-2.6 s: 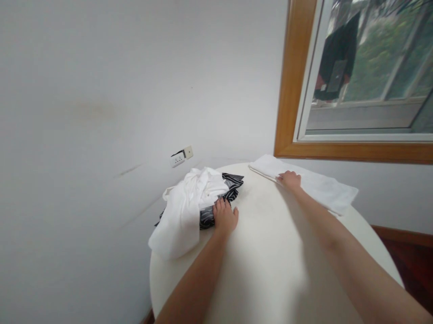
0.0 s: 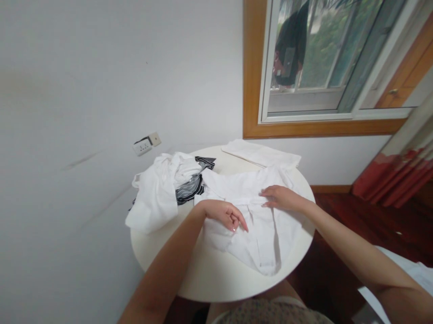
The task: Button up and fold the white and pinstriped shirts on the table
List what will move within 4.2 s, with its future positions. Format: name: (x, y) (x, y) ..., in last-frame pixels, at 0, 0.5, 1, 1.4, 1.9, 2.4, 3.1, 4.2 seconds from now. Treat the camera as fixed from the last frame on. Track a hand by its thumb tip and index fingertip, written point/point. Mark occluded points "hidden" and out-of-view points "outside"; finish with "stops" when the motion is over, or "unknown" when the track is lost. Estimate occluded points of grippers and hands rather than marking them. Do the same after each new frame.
white button-up shirt: (250, 214) (249, 216) (248, 218) (251, 237) (249, 238) (251, 235) (249, 232) (248, 228)
left hand: (235, 235)/(245, 234) (225, 206)/(229, 194) (225, 192)/(227, 192) (218, 172)/(217, 174) (228, 178)/(232, 168) (226, 182)/(232, 173) (230, 175)/(233, 174) (233, 174)/(232, 176)
right hand: (264, 204)/(260, 197) (268, 202)/(263, 198) (270, 192)/(269, 195) (261, 160)/(259, 163) (240, 179)/(233, 172) (236, 178)/(232, 174) (239, 171)/(235, 172) (236, 170)/(235, 172)

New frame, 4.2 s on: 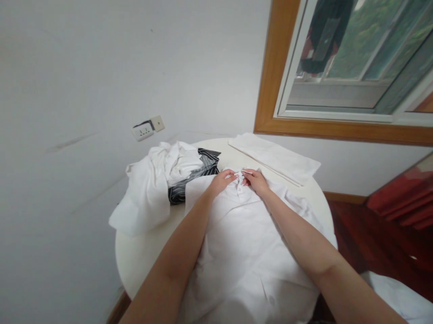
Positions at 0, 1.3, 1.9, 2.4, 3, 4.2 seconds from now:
left hand: (237, 176)/(236, 177) (240, 188)/(243, 185) (241, 187)/(240, 185) (239, 182)/(237, 182) (229, 178)/(233, 176) (200, 156)/(198, 149)
right hand: (242, 172)/(240, 174) (257, 162)/(258, 167) (254, 164)/(255, 167) (246, 169)/(248, 157) (237, 194)/(241, 190) unknown

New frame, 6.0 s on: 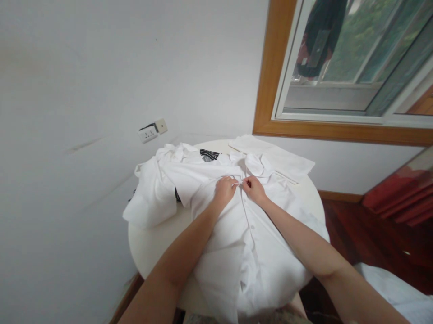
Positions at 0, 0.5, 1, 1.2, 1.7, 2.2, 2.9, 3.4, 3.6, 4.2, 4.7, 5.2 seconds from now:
white button-up shirt: (245, 229) (245, 227) (246, 227) (245, 228) (245, 226) (245, 227) (248, 228) (247, 228) (247, 228) (246, 228) (248, 227) (246, 218)
left hand: (237, 184)/(238, 185) (235, 185)/(239, 184) (235, 185)/(238, 185) (235, 185)/(239, 185) (228, 181)/(233, 177) (229, 177)/(232, 175) (235, 192)/(237, 190) (238, 194)/(237, 192) (238, 192)/(239, 192) (235, 192)/(238, 193) (228, 187)/(234, 185) (238, 190)/(242, 190)
right hand: (244, 183)/(243, 186) (244, 184)/(242, 185) (242, 184)/(242, 185) (242, 184)/(242, 184) (244, 180)/(242, 180) (234, 185)/(238, 184) (244, 192)/(244, 197) (245, 189)/(243, 192) (244, 189)/(242, 192) (244, 192)/(243, 192) (249, 182)/(248, 184) (248, 174)/(244, 176)

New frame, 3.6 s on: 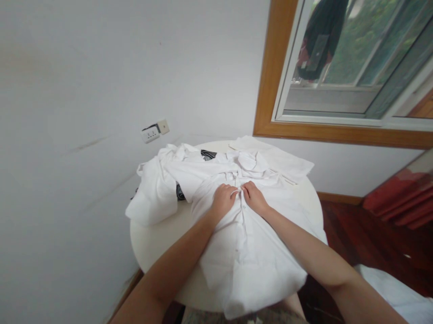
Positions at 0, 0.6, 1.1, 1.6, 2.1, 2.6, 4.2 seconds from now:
white button-up shirt: (246, 227) (245, 227) (247, 226) (245, 217) (245, 218) (245, 217) (250, 226)
left hand: (237, 192)/(238, 192) (234, 191)/(238, 193) (227, 186)/(233, 185) (238, 190)/(241, 190) (239, 192)/(240, 189) (237, 191)/(238, 192) (236, 181)/(231, 174)
right hand: (244, 189)/(241, 191) (243, 191)/(243, 192) (249, 182)/(247, 184) (247, 174)/(244, 176) (247, 175)/(244, 177) (248, 175)/(245, 178) (231, 193)/(227, 185)

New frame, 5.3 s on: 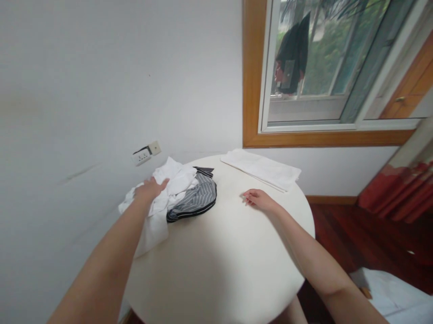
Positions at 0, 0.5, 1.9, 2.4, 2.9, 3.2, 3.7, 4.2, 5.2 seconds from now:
white button-up shirt: (162, 184) (152, 188) stops
white button-up shirt: (262, 169) (263, 170) (238, 195) (237, 194) (238, 202) (245, 221) (241, 229) stops
left hand: (169, 178)/(151, 177) (205, 183)/(202, 171) (202, 199)/(197, 195) (199, 197)/(199, 196) (204, 192)/(208, 206) (217, 203)/(217, 208) (241, 242)/(248, 244) (224, 212)/(229, 204) (211, 197)/(213, 199)
right hand: (245, 196)/(243, 197) (251, 175)/(252, 169) (249, 196)/(248, 191) (245, 182)/(251, 179) (266, 231)/(270, 234) (266, 218)/(257, 215) (266, 208)/(258, 199) (255, 169)/(255, 171) (229, 198)/(228, 193)

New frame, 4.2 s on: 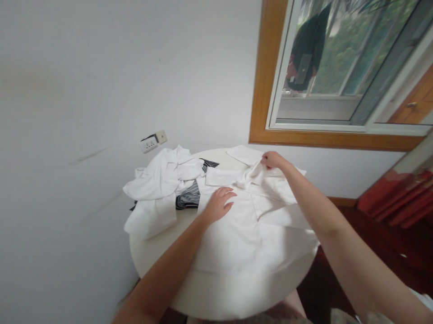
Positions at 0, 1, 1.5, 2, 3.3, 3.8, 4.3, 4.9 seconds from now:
white button-up shirt: (250, 218) (250, 219) (250, 215) (252, 212) (249, 240) (238, 255) (235, 252) (238, 245)
left hand: (232, 203)/(237, 196) (220, 188)/(220, 190) (234, 193)/(239, 183) (236, 179)/(236, 180) (237, 225)/(241, 214) (231, 284)/(239, 262) (230, 181)/(234, 176) (227, 189)/(233, 182)
right hand: (263, 164)/(263, 165) (236, 190)/(234, 185) (278, 163)/(271, 164) unknown

